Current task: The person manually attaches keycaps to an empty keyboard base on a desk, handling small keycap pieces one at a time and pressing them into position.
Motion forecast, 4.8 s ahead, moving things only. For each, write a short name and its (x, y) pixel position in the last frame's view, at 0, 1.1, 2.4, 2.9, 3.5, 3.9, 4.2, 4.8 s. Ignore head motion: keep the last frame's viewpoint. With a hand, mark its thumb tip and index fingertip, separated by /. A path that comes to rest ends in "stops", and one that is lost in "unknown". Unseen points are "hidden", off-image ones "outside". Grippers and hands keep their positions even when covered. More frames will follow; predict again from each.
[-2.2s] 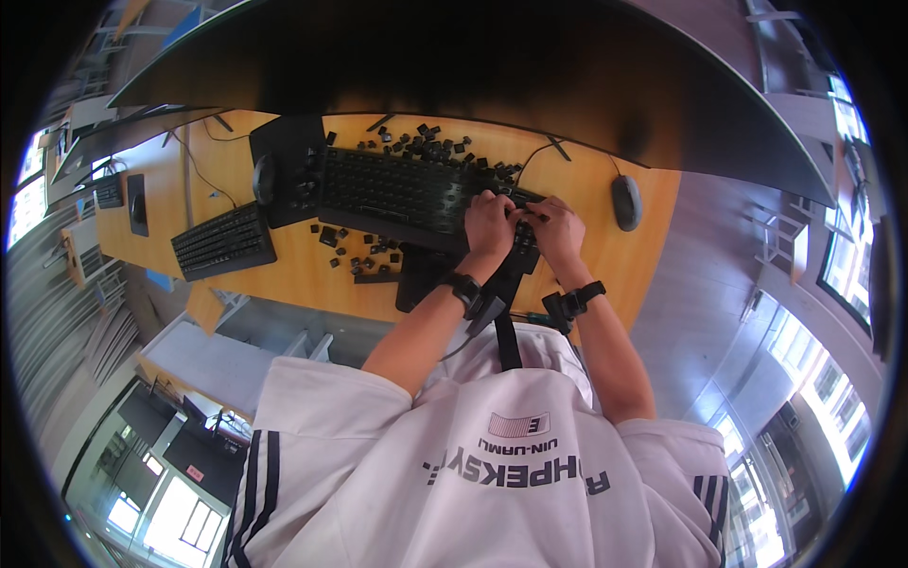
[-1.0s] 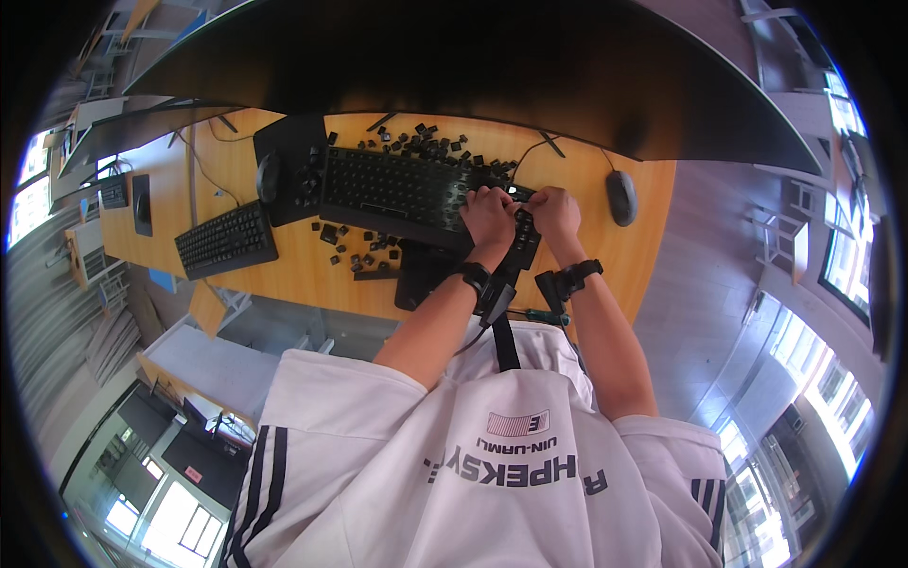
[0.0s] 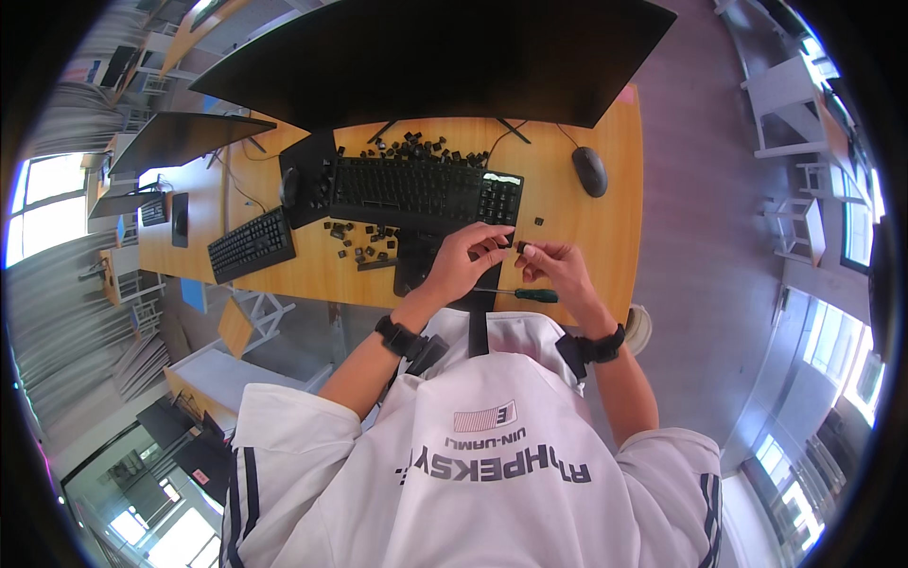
black keycap: (521, 247) hidden hidden hidden hidden hidden hidden (542, 260)
black keycap: (539, 222) (547, 224) (485, 218) (490, 210) (491, 196) (492, 194) (495, 197) hidden
left hand: (507, 252)/(511, 233) (508, 264)/(507, 253) (477, 215)/(481, 209) (484, 212)/(486, 204) (487, 194)/(487, 192) (488, 194)/(487, 189) (490, 193)/(482, 191) (476, 239)/(470, 238)
right hand: (531, 244)/(519, 248) (541, 225)/(547, 214) (490, 223)/(485, 214) (496, 215)/(496, 209) (499, 195)/(497, 192) (500, 195)/(500, 192) (501, 197)/(509, 195) (557, 253)/(560, 241)

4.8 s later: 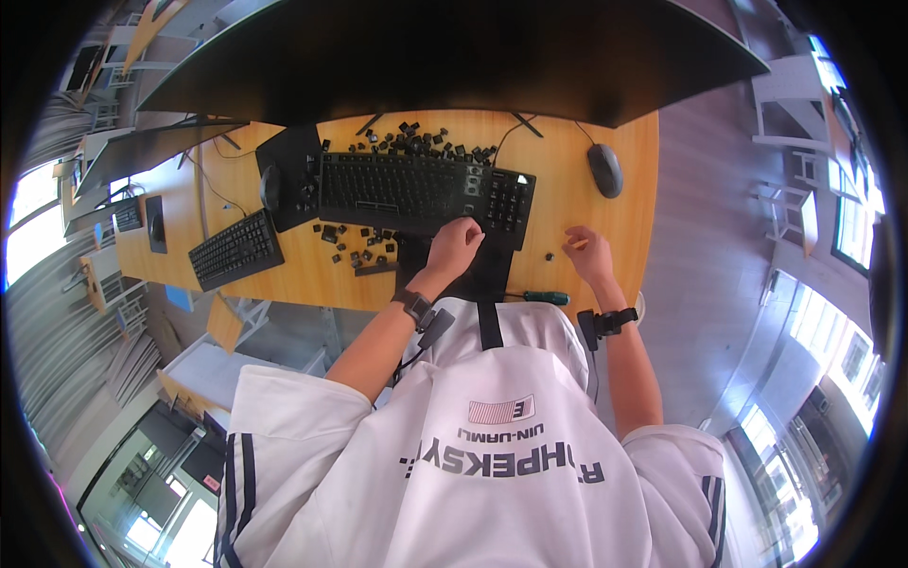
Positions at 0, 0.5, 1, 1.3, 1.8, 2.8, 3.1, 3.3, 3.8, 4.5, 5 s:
black keycap: (549, 257) (537, 256) (483, 286) (445, 303) (398, 325) (522, 260) stops
black keycap: hidden hidden hidden hidden hidden hidden hidden hidden (469, 270) (429, 286) (444, 268)
left hand: (482, 238)/(475, 237) (473, 269)/(472, 265) (480, 285)/(480, 281) (446, 301)/(451, 298) (401, 311)/(412, 317) (507, 252)/(491, 245) (505, 250)/(495, 248) (502, 250)/(493, 246) (464, 270)/(465, 267) (418, 288)/(429, 280) (434, 271)/(435, 261)
right hand: (565, 251)/(568, 238) (539, 260)/(541, 249) (489, 293)/(487, 280) (447, 307)/(449, 293) (410, 325)/(411, 313) (524, 262)/(528, 253) (527, 265)/(533, 252) (523, 260)/(526, 246) (472, 279)/(473, 263) (430, 296)/(434, 280) (449, 273)/(451, 263)

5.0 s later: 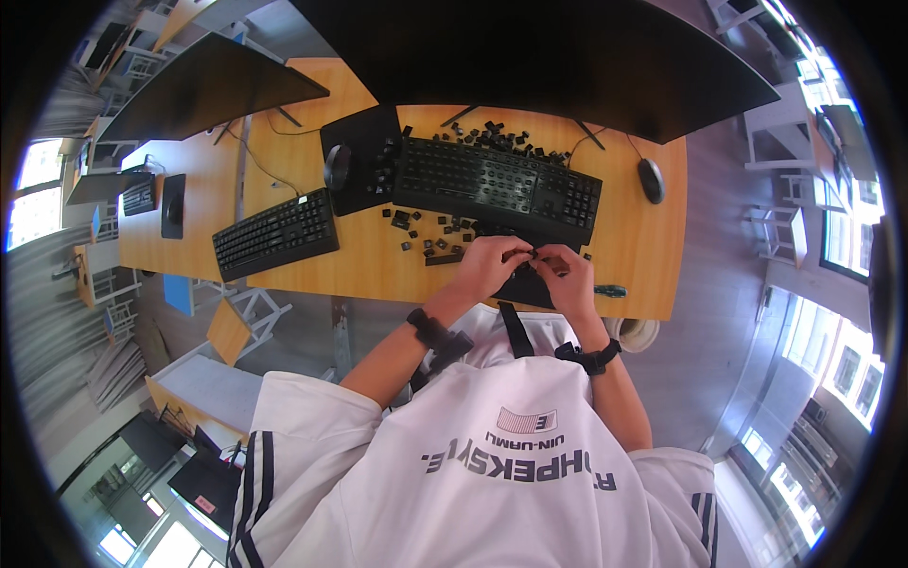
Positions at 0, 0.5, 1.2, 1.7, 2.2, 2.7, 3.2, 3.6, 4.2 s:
black keycap: (533, 254) (540, 225) (539, 219) (538, 220) (540, 221) hidden hidden hidden hidden
black keycap: hidden hidden hidden hidden hidden (538, 269) (535, 251) (532, 236) (522, 261)
left hand: (526, 255)/(526, 246) (536, 224)/(534, 221) (536, 219)/(531, 221) (536, 221)/(531, 223) (535, 222)/(522, 215) (512, 237)/(505, 238) (534, 251)/(532, 249) (529, 239)/(530, 232) (519, 251)/(520, 253)
right hand: (535, 260)/(538, 250) (545, 229)/(548, 225) (547, 221)/(548, 220) (548, 220)/(548, 218) (550, 220)/(549, 219) (542, 271)/(543, 263) (539, 252)/(534, 247) (540, 234)/(533, 226) (525, 266)/(527, 254)

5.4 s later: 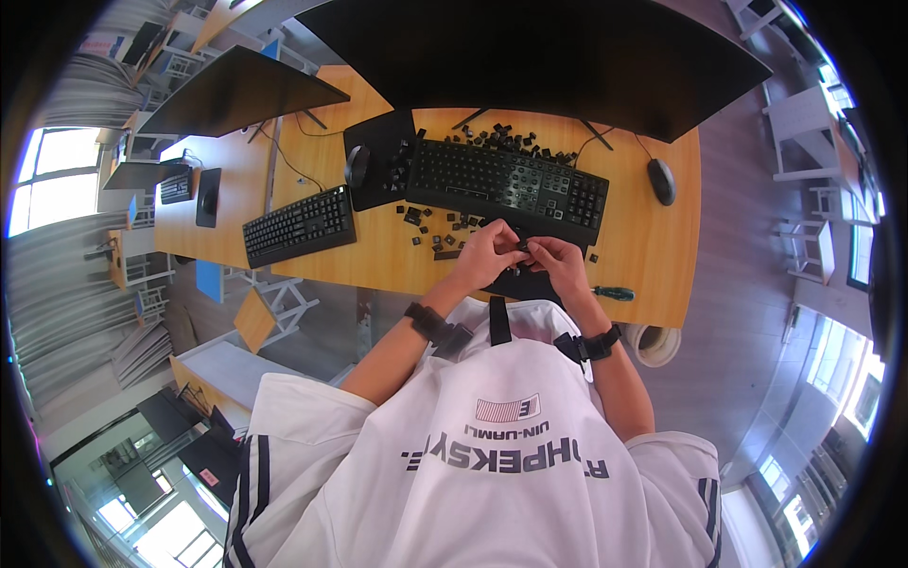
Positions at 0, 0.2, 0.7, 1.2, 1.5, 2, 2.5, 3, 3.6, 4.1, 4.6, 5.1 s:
black keycap: (524, 248) (527, 243) (535, 235) (550, 218) (550, 211) (551, 212) (551, 212) hidden hidden hidden hidden hidden
black keycap: hidden hidden hidden hidden hidden hidden hidden hidden hidden (547, 266) (543, 248) (549, 239)
left hand: (522, 252)/(513, 243) (524, 246)/(517, 242) (530, 236)/(529, 236) (547, 221)/(544, 216) (546, 208)/(544, 207) (548, 211)/(544, 210) (548, 211)/(544, 208) (525, 224)/(518, 223) (515, 273)/(514, 266) (516, 271)/(515, 265) (522, 266)/(522, 257) (543, 246)/(547, 232)
right hand: (533, 242)/(526, 242) (535, 238)/(528, 238) (544, 228)/(535, 230) (554, 223)/(555, 219) (555, 213)/(556, 209) (558, 212)/(560, 211) (558, 212)/(559, 209) (586, 236)/(587, 232) (539, 272)/(543, 254) (545, 269)/(549, 258) (542, 251)/(547, 245) (562, 233)/(548, 239)

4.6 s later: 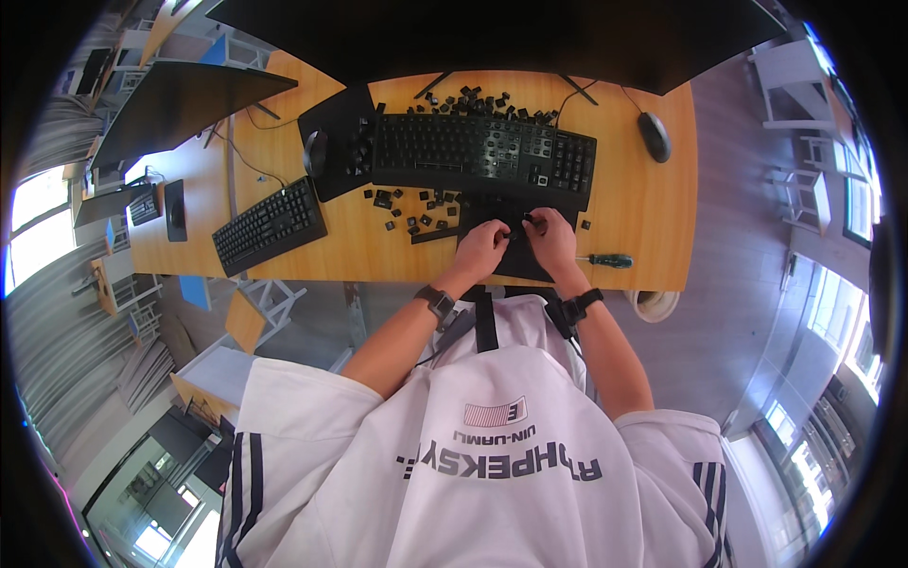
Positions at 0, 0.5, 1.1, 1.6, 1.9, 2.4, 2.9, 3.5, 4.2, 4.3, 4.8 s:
black keycap: (529, 219) (535, 214) (526, 232) (518, 248) (513, 249) (507, 248) (509, 241) (535, 192) (544, 158) stops
left hand: (508, 241)/(506, 230) (529, 222)/(532, 207) (519, 238)/(522, 225) (514, 259)/(516, 238) (507, 263)/(509, 241) (501, 259)/(506, 235) (502, 252)/(508, 229) (530, 196)/(527, 190) (540, 158)/(538, 158) stops
right hand: (528, 223)/(533, 215) (550, 206)/(534, 213) (531, 227)/(524, 240) (526, 248)/(521, 254) (521, 251)/(517, 253) (519, 248)/(513, 247) (520, 244)/(514, 243) (539, 195)/(542, 190) (555, 155)/(556, 153) stops

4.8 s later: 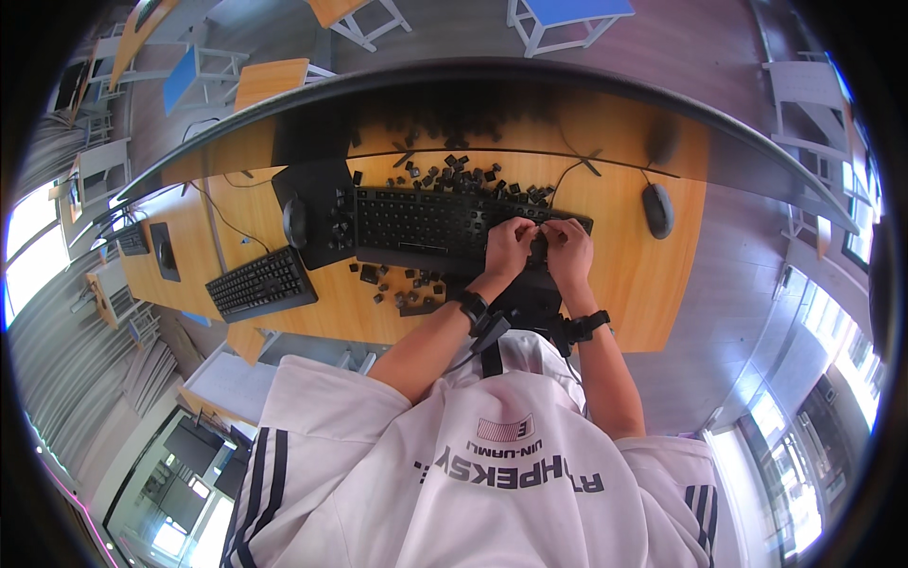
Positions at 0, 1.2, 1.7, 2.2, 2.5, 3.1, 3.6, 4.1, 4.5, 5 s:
black keycap: hidden hidden (511, 298) (492, 319) (486, 331) (499, 312) (529, 268) stops
left hand: (537, 227)/(534, 229) (510, 272)/(501, 270) (484, 306)/(478, 304) (493, 320)/(491, 318) (483, 326)/(486, 324) (496, 309)/(496, 306) (525, 272)/(522, 264) (525, 260)/(517, 258) stops
right hand: (548, 226)/(550, 226) (529, 309)/(534, 298) (511, 303)/(515, 293) (495, 329)/(500, 307) (494, 332)/(501, 315) (505, 313)/(508, 299) (534, 274)/(538, 267) (537, 263)/(542, 257) stops

